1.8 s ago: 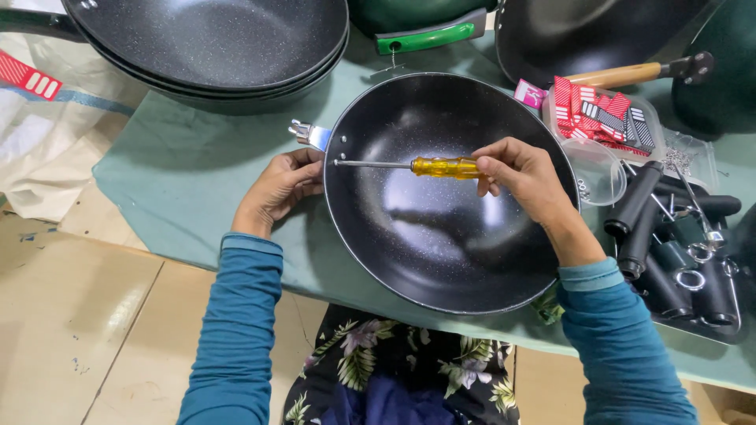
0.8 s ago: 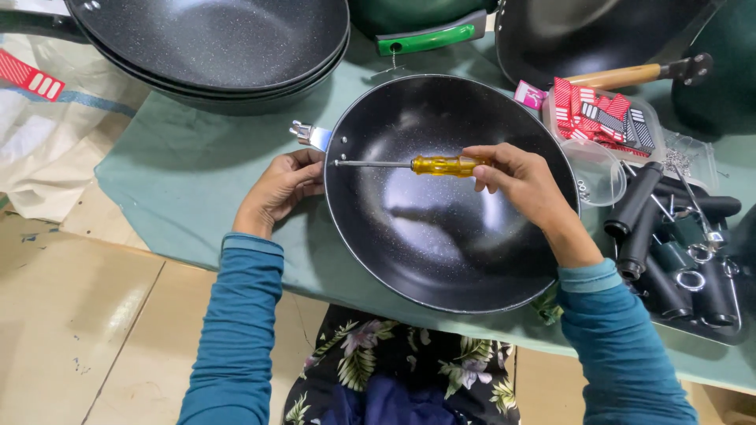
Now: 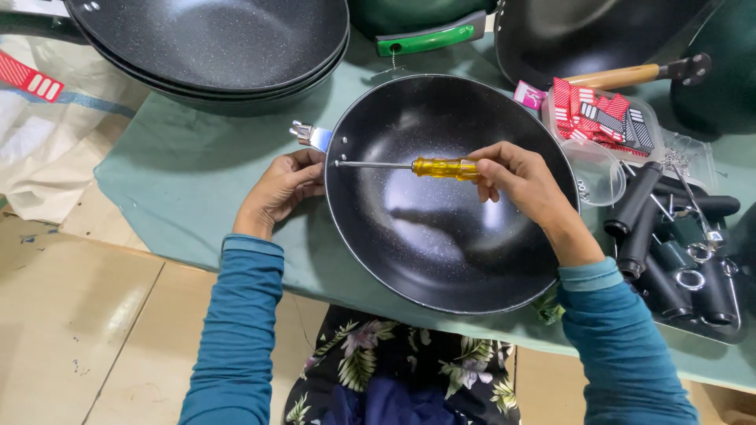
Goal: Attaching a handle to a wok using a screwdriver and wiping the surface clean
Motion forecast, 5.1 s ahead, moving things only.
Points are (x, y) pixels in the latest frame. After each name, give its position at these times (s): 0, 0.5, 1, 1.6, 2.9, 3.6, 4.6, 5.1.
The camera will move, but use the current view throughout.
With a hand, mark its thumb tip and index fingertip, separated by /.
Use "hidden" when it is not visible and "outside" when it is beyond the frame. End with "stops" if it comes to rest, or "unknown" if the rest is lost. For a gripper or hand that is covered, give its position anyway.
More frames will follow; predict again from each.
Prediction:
black speckled wok: (451, 194) (451, 194) (452, 194) (451, 192) (433, 183) (463, 188) (455, 191) (462, 211)
yellow-handled screwdriver: (422, 168) (420, 167) (421, 168) (420, 165) (432, 178) (653, 357) (608, 268) hidden
left hand: (330, 165)/(328, 164) (331, 164)/(330, 163) (332, 166)/(331, 163) (331, 164)/(330, 162) (313, 174)/(306, 161) (643, 380)/(673, 357) (540, 299)/(569, 277) (454, 337)/(454, 326)
right hand: (479, 165)/(471, 157) (474, 176)/(470, 150) (477, 165)/(468, 155) (473, 179)/(466, 150) (486, 173)/(481, 156) outside (610, 305)/(617, 302) (600, 238)/(603, 224)

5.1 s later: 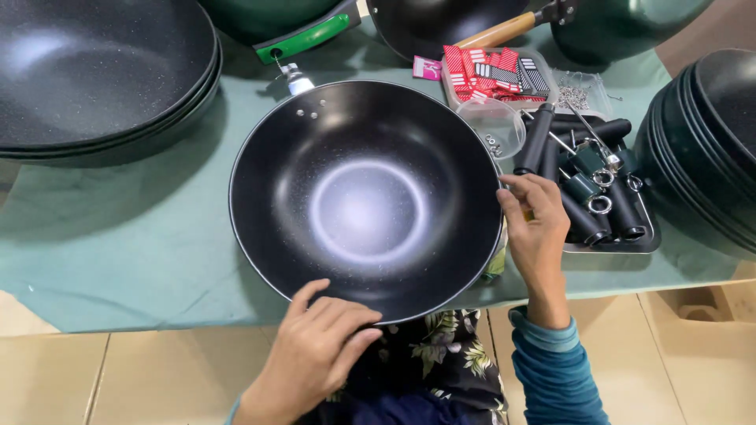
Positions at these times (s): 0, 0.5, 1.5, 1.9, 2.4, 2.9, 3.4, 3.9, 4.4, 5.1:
black speckled wok: (367, 202) (348, 227) (303, 174) (301, 171) (300, 174) (301, 179) (305, 176) stops
black handle grip: (534, 139) (534, 139) (534, 139) (534, 139) (536, 135) (542, 193) (548, 265) (543, 250) (545, 248) (544, 240)
left hand: (377, 330)/(377, 319) (204, 258)/(204, 232) (186, 241)/(193, 202) (346, 304)/(349, 294) (474, 232)/(468, 211) (462, 227)/(472, 224) (457, 222)/(471, 219) (457, 221)/(473, 213) (457, 219)/(470, 216) (461, 219)/(471, 226)
right hand: (505, 192)/(503, 179) (482, 208)/(482, 174) (428, 306)/(410, 308) (523, 175)/(539, 154) (520, 160)/(537, 136) (597, 210)/(586, 189) (587, 272)/(573, 249) (597, 273)/(592, 252) (593, 275)/(594, 252) (591, 258)/(610, 228)

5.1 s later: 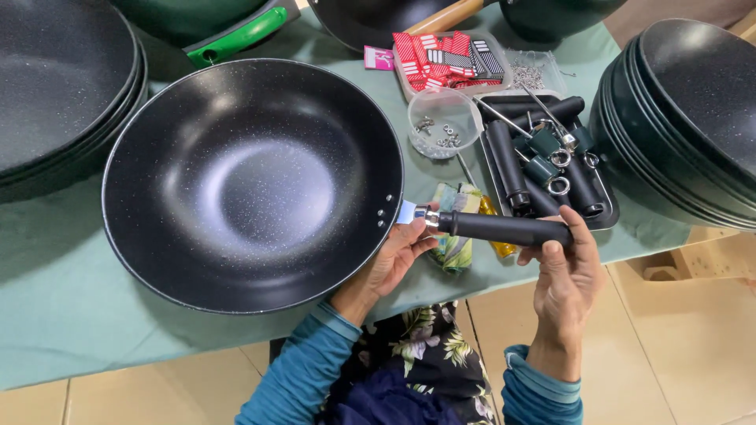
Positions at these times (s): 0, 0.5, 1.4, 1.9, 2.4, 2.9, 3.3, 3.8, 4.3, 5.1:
black handle grip: (506, 229) (491, 228) (487, 197) (482, 200) (488, 199) (488, 216) (488, 234) stops
green end cap with ring bolt: (541, 171) (541, 171) (541, 171) (536, 177) (563, 170) (584, 237) (628, 306) (616, 279) (595, 276) (563, 251)
left hand: (422, 217)/(432, 223) (419, 217)/(431, 221) (431, 219)/(448, 204) (447, 193)/(449, 177) (455, 200)/(454, 180) (447, 206)/(454, 193) (442, 224)/(450, 212) stops
right hand: (552, 243)/(568, 211) (522, 247)/(552, 221) (555, 194)/(552, 175) (559, 189)/(562, 186) (599, 202)/(596, 203) (609, 251)/(604, 245) (669, 318)/(665, 313) (661, 287)/(655, 283) (643, 281)/(635, 275) (595, 260)/(587, 246)

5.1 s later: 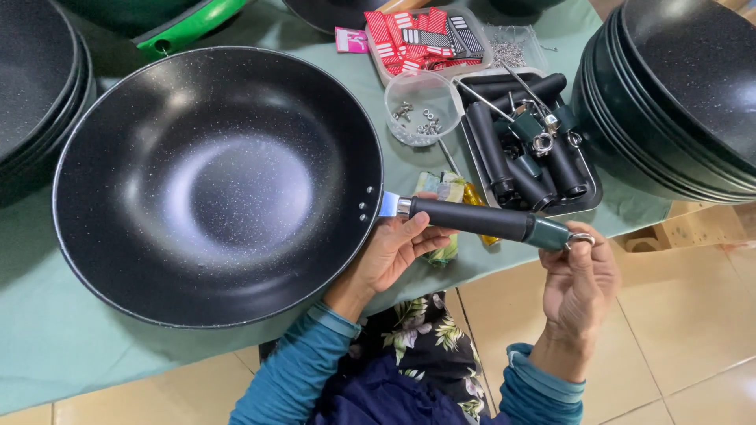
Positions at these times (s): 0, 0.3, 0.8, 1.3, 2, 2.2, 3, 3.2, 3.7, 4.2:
black handle grip: (470, 218) (467, 219) (461, 221) (456, 223) stops
green end cap with ring bolt: (549, 235) (542, 234) (537, 233) (528, 235) (530, 234) stops
left hand: (425, 217)/(434, 197) (423, 215)/(435, 195) (477, 249)/(484, 221) (520, 245)/(519, 215) (516, 242)/(519, 220) (516, 240)/(520, 217) (514, 236)/(519, 216) stops
right hand: (581, 243)/(573, 229) (552, 240)/(559, 216) (551, 239)/(552, 217) (540, 241)/(543, 217) (570, 237)/(573, 211) (572, 235)/(569, 224) (568, 238)/(564, 222) (567, 233)/(566, 223) (568, 232)/(575, 211) (564, 232)/(567, 213)

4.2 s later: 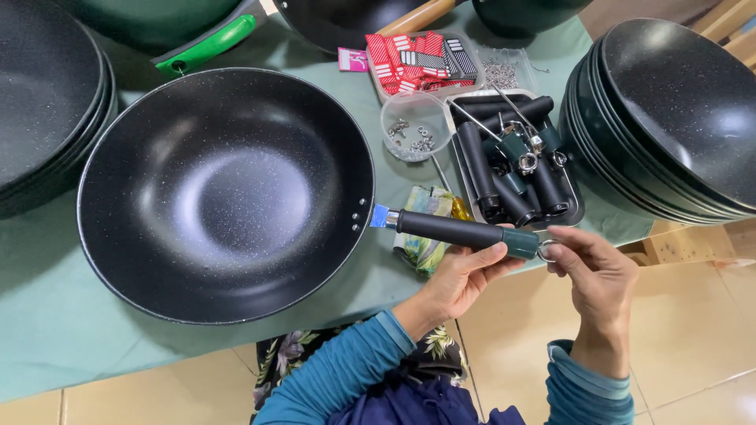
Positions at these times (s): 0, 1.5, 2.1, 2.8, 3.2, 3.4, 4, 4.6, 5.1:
left hand: (502, 247)/(511, 229) (406, 213)/(442, 212) (409, 213)/(444, 215) stops
right hand: (553, 247)/(557, 229) (546, 260)/(552, 237) (558, 241)/(560, 240) (558, 262)/(551, 245) (555, 227)/(556, 232) (561, 247)/(560, 234) (559, 234)/(554, 256) (546, 264)/(555, 234) (557, 239)/(562, 266)

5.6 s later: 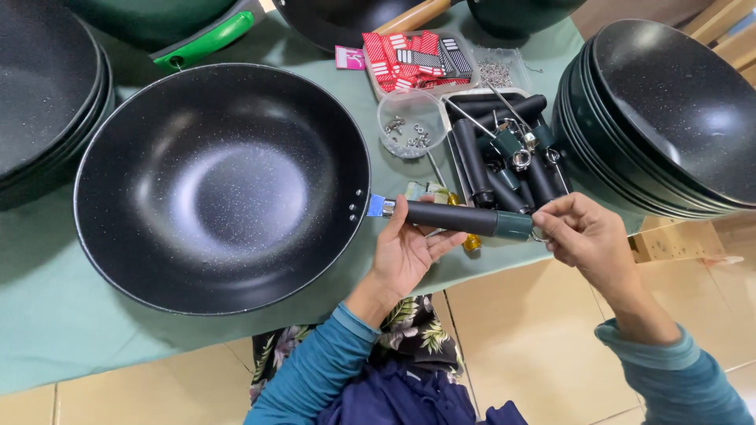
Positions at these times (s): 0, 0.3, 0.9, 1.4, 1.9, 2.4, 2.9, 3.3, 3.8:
left hand: (400, 198)/(433, 202) (401, 197)/(434, 202) (400, 199)/(431, 202) (412, 196)/(462, 203) stops
right hand: (539, 218)/(541, 222) (534, 253)/(535, 219) (532, 224)/(530, 250) (527, 224)/(525, 250) (540, 250)/(536, 229) (529, 222)/(532, 241) (534, 250)/(530, 214) (533, 248)/(527, 222) (530, 227)/(529, 236)

